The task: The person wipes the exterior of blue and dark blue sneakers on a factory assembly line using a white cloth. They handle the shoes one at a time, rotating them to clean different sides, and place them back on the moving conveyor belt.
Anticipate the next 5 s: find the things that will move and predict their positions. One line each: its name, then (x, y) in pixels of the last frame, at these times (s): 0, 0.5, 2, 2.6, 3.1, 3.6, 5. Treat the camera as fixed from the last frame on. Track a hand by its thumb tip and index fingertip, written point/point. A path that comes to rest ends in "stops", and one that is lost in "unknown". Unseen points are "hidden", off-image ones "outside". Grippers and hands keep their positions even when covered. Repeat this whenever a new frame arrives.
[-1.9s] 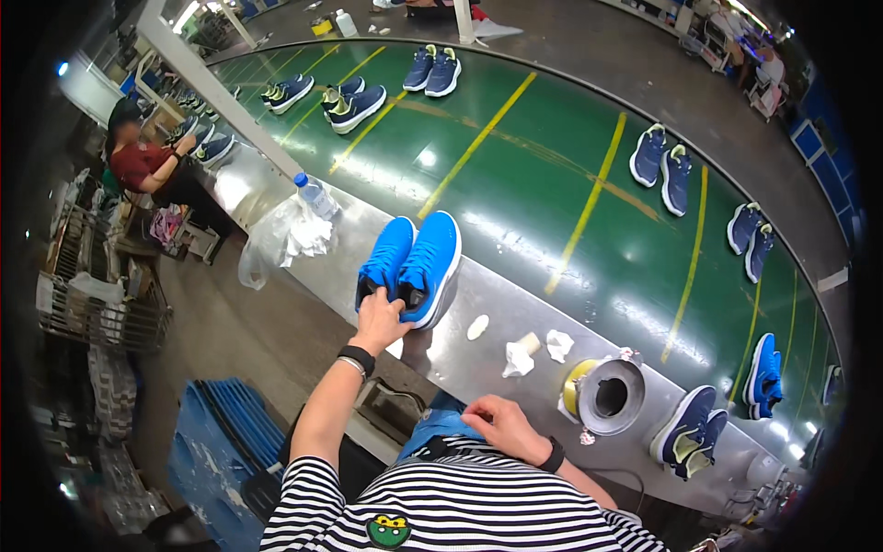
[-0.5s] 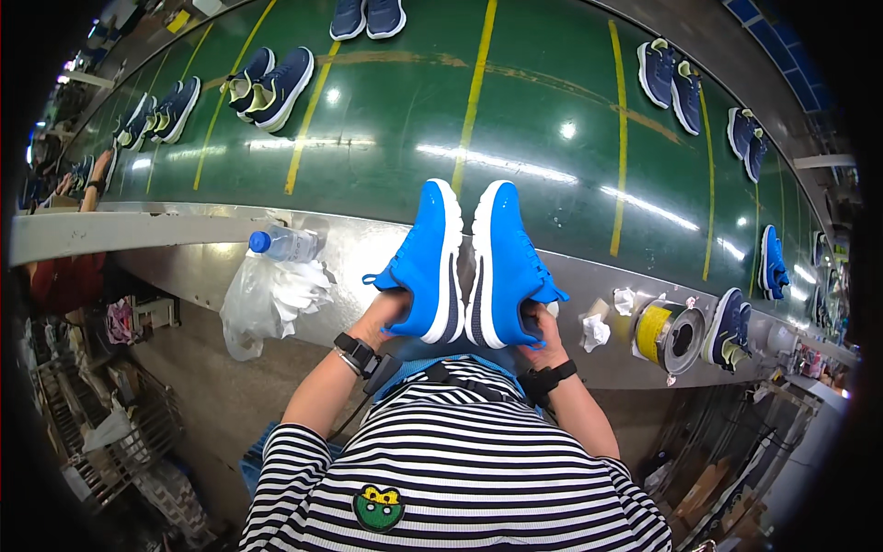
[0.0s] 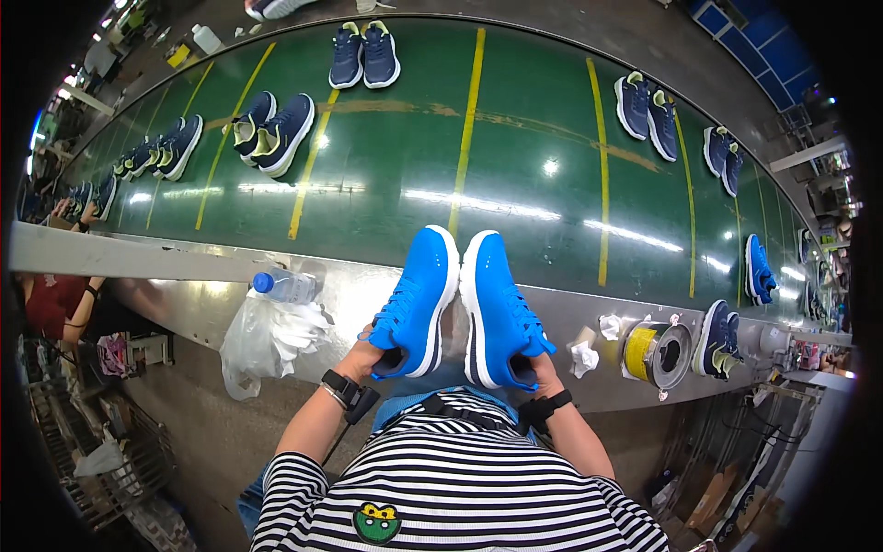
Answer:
bright blue sneaker (left foot): (415, 304) (398, 297) (404, 306) (393, 293) stops
bright blue sneaker (right foot): (498, 309) (492, 303) (472, 304) (465, 303) (465, 305) (470, 309) (477, 311)
left hand: (398, 329)/(403, 317) (375, 331)/(366, 290) (375, 302)/(385, 298) (466, 318)/(438, 282) (467, 318)/(437, 277) (475, 322)/(438, 273) (477, 322)/(460, 265)
right hand: (523, 338)/(509, 329) (510, 349)/(522, 311) (498, 306)/(490, 297) (471, 284)/(482, 271) (475, 290)/(478, 273) (486, 286)/(485, 276) (590, 356)/(595, 341)

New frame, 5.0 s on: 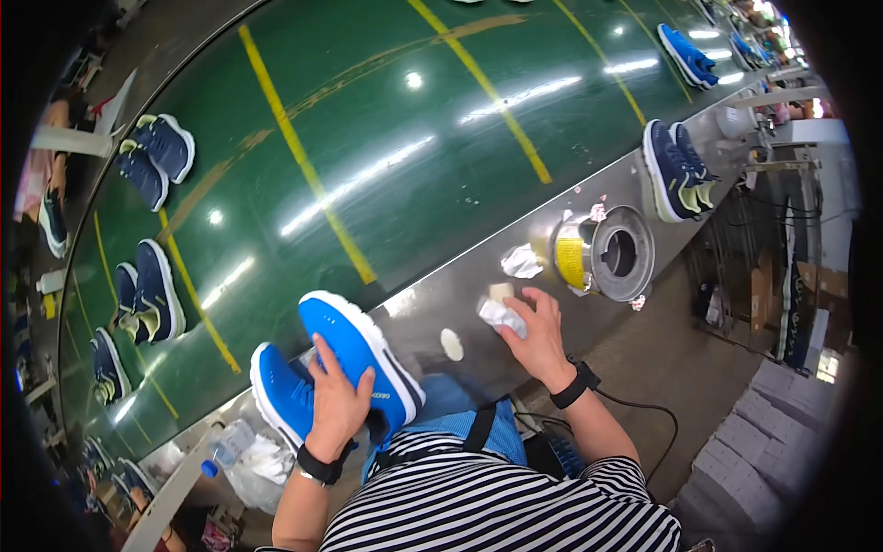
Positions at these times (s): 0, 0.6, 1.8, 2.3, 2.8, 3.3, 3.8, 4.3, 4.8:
small white cloth: (521, 261) (375, 335) (378, 238) (333, 294) (356, 306) (376, 321) (379, 332) (356, 305) (357, 305)
right hand: (520, 311)/(514, 295) (386, 330)/(378, 327) (383, 267)/(380, 259) (363, 304)/(355, 296) (383, 330)/(374, 324) (386, 339)/(378, 336) (387, 341)/(383, 339) (371, 315)/(366, 313) (383, 330)/(377, 323)

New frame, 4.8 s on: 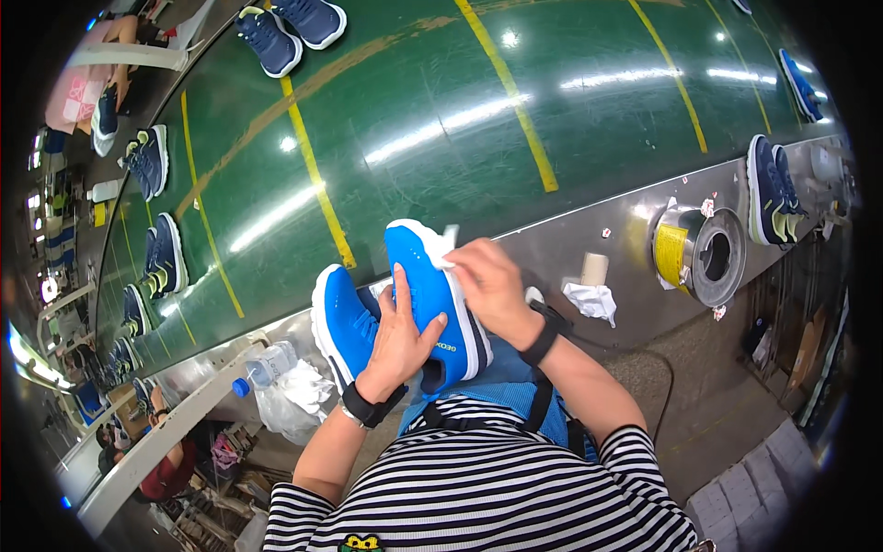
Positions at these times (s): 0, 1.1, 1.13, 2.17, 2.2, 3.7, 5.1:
small white cloth: (444, 246) (548, 268) (548, 268) (548, 268) (548, 268) (548, 268) (715, 252)
right hand: (468, 277)/(464, 268) (469, 287)/(465, 273) (467, 285)/(463, 273) (462, 278)/(460, 270) (462, 278)/(460, 270) (517, 350)/(519, 344) (722, 265)/(722, 256)

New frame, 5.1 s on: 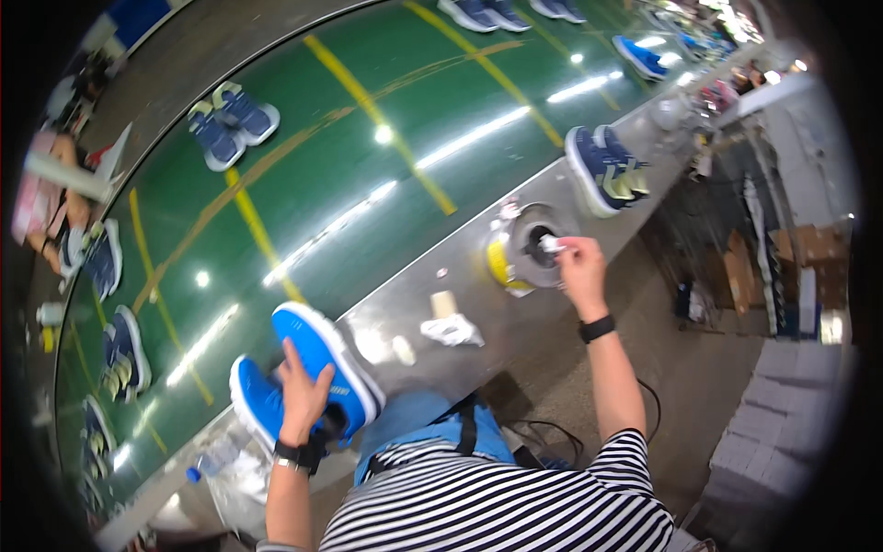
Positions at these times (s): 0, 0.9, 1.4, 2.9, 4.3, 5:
small white cloth: (552, 244) (334, 341) (316, 318) (341, 346) (379, 312) (365, 366)
right hand: (564, 251)/(561, 244) (340, 337)/(341, 337) (329, 321)/(327, 321) (348, 345)/(347, 343) (385, 313)/(379, 306) (379, 354)/(370, 353)

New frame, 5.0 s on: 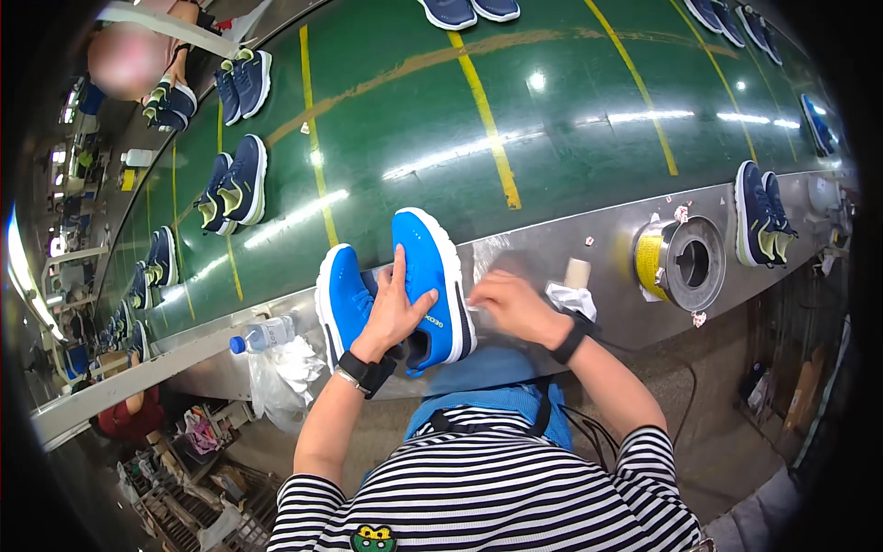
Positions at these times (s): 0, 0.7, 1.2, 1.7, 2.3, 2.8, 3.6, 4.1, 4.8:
bright blue sneaker (left foot): (344, 304) (344, 304) (344, 304) (344, 304) (344, 304) (344, 304) (362, 311) (331, 294) (424, 137)
bright blue sneaker (right foot): (432, 288) (428, 289) (425, 287) (423, 288) (426, 286) (428, 285) (447, 284) (401, 299) (484, 116)
small white cloth: (472, 304) (446, 243) (441, 223) (441, 238) (451, 261) (589, 254) (568, 252) stops
right hand: (490, 296)/(482, 291) (454, 246)/(452, 243) (450, 223)/(449, 221) (451, 246)/(448, 236) (457, 269)/(455, 265) (589, 270)/(585, 254) (490, 297)/(489, 266) (458, 275)/(451, 273) (509, 136)/(528, 129)

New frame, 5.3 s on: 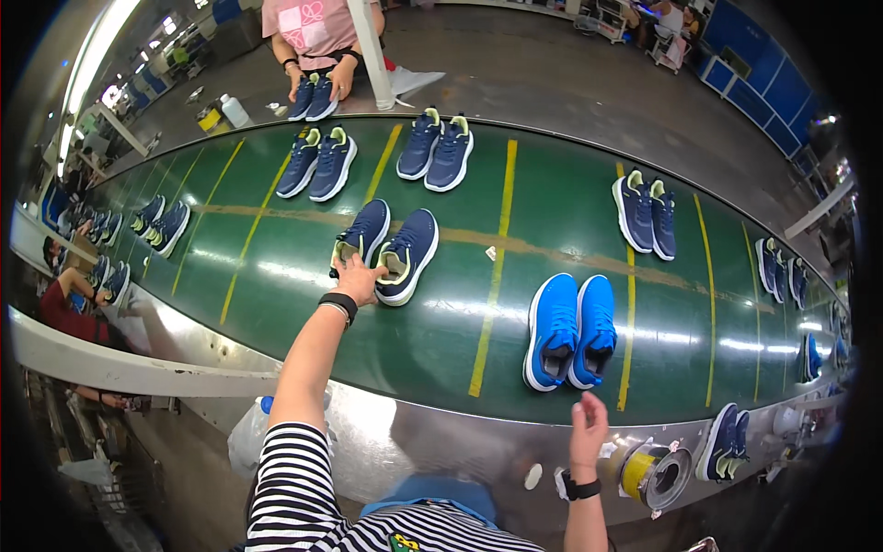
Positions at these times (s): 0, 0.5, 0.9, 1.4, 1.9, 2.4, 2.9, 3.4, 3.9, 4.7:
navy sneaker with lime lining (left foot): (359, 237) (400, 324) (416, 432) (421, 434) (411, 441) (405, 442) (396, 440) (389, 430) stops
navy sneaker with lime lining (right foot): (407, 257) (448, 335) (459, 449) (479, 463) (476, 465) (472, 473) (467, 471) (454, 489) (463, 508) (390, 533)
beige rubber cleaning block: (582, 461) (582, 461) (582, 461) (582, 461) (582, 461) (582, 461) (582, 461) (582, 461) (571, 456) (461, 512)
left hand: (373, 302)/(382, 272) (429, 385)/(425, 354) (402, 487)/(413, 465) (398, 453)/(409, 440) (395, 459)/(406, 444) (383, 462)/(390, 428) (376, 460)/(382, 427) (437, 432)/(452, 405) (457, 466)/(470, 467) (422, 501)/(424, 508)
right hand: (576, 406)/(586, 394) (477, 453)/(494, 430) (443, 479)/(475, 452) (483, 478)/(489, 456) (490, 481)/(491, 463) (492, 483)/(498, 456) (483, 488)/(485, 469) (450, 501)/(461, 469) (567, 457)/(584, 459) (457, 512)/(464, 504)

